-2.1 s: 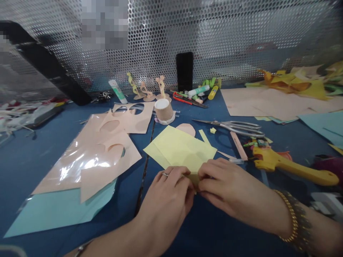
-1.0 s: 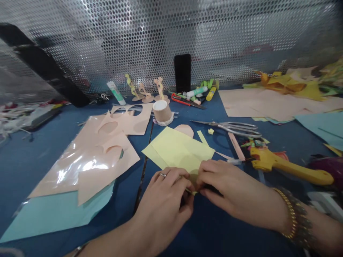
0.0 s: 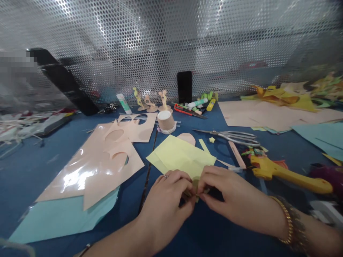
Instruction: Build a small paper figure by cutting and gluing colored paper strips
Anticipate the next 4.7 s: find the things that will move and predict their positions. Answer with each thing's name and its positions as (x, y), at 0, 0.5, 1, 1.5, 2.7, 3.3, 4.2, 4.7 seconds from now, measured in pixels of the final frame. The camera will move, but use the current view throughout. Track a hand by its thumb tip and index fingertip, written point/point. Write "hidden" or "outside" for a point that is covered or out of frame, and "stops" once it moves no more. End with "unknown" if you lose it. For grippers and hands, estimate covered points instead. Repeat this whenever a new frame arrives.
pale yellow paper strip: (174, 166) (174, 167) (172, 166) (173, 166) (191, 210) (190, 203) stops
left hand: (189, 196)/(194, 200) (192, 200)/(196, 200) (185, 198)/(193, 197) (192, 196)/(194, 199) outside outside outside outside
right hand: (205, 192)/(203, 197) (205, 195)/(204, 202) (203, 197)/(203, 204) (205, 197)/(200, 199) outside outside outside outside

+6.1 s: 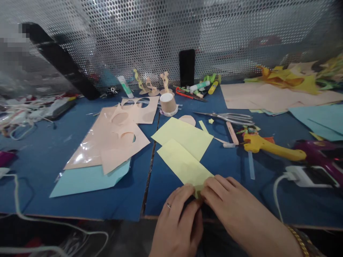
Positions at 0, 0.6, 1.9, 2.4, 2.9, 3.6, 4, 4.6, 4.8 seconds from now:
left hand: (193, 209)/(201, 200) (196, 201)/(200, 200) (201, 210)/(205, 198) (196, 201)/(201, 199) (195, 202)/(199, 197) (194, 210)/(202, 201) (197, 209)/(202, 198) stops
right hand: (216, 200)/(203, 197) (215, 199)/(207, 204) (219, 208)/(202, 197) (214, 194)/(204, 199) (214, 196)/(206, 199) (215, 195)/(205, 199) (216, 203)/(205, 199) (218, 209)/(203, 196) (217, 208)/(201, 193)

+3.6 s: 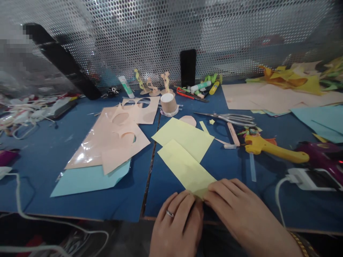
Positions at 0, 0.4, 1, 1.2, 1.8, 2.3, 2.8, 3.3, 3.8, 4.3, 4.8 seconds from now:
left hand: (194, 211)/(202, 202) (197, 211)/(202, 200) (198, 212)/(202, 200) (198, 211)/(200, 197) (195, 208)/(198, 194) (194, 207)/(199, 198) (195, 208)/(200, 208) (194, 213)/(201, 208) (195, 216)/(203, 210) (195, 216)/(203, 209) (195, 217)/(202, 207)
right hand: (215, 197)/(205, 201) (217, 206)/(205, 201) (218, 212)/(203, 198) (217, 211)/(202, 195) (215, 217)/(207, 216) (211, 206)/(203, 210) (210, 204)/(204, 211) (210, 205)/(204, 210) (212, 206)/(206, 211) stops

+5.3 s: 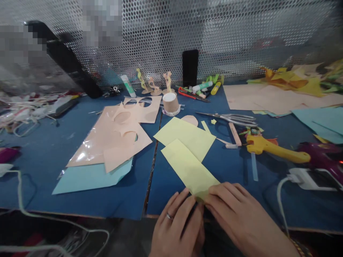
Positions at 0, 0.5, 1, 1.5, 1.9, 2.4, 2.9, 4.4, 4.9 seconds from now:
left hand: (197, 217)/(205, 206) (198, 214)/(204, 203) (201, 207)/(205, 202) (198, 201)/(203, 204) (196, 203)/(201, 201) (199, 216)/(208, 206) (199, 217)/(207, 205) (196, 204)/(201, 199) (196, 206)/(202, 201)
right hand: (214, 206)/(205, 206) (219, 206)/(210, 208) (218, 206)/(209, 206) (218, 204)/(208, 207) (217, 203)/(207, 206) (217, 201)/(207, 206) (221, 202)/(210, 206) (217, 199)/(208, 205) (216, 202)/(207, 203)

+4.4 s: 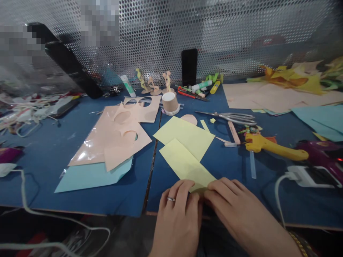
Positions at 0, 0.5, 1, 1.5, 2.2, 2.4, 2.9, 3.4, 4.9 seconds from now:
left hand: (195, 201)/(199, 196) (195, 203)/(200, 198) (195, 201)/(199, 198) (194, 200)/(199, 196) (195, 207)/(202, 195) (193, 213)/(203, 199) (201, 213)/(203, 199) (202, 215)/(203, 199) (209, 219)/(208, 202)
right hand: (215, 197)/(207, 202) (214, 199)/(206, 201) (215, 197)/(207, 201) (218, 195)/(209, 201) (216, 192)/(207, 198) (215, 193)/(206, 199) (224, 212)/(205, 200) (217, 214)/(204, 202) (221, 212)/(205, 198)

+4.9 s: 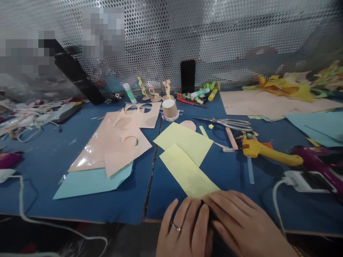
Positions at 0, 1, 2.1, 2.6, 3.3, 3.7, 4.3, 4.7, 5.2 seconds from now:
pale yellow paper strip: (188, 173) (186, 169) (182, 166) (181, 165) (179, 163) (177, 162) (173, 160) (174, 159) (176, 157)
left hand: (209, 225)/(207, 207) (201, 212)/(203, 195) (204, 207)/(198, 186) (204, 207)/(202, 187) (195, 193)/(194, 176) (203, 201)/(198, 180) (200, 196)/(194, 172) (191, 185)/(188, 168) (181, 169)/(182, 171)
right hand: (220, 217)/(205, 204) (214, 211)/(202, 196) (208, 205)/(197, 187) (216, 190)/(206, 173) (203, 187)/(195, 174) (197, 185)/(190, 174) (193, 178)/(187, 169) (196, 168)/(189, 160) (203, 151)/(195, 147)

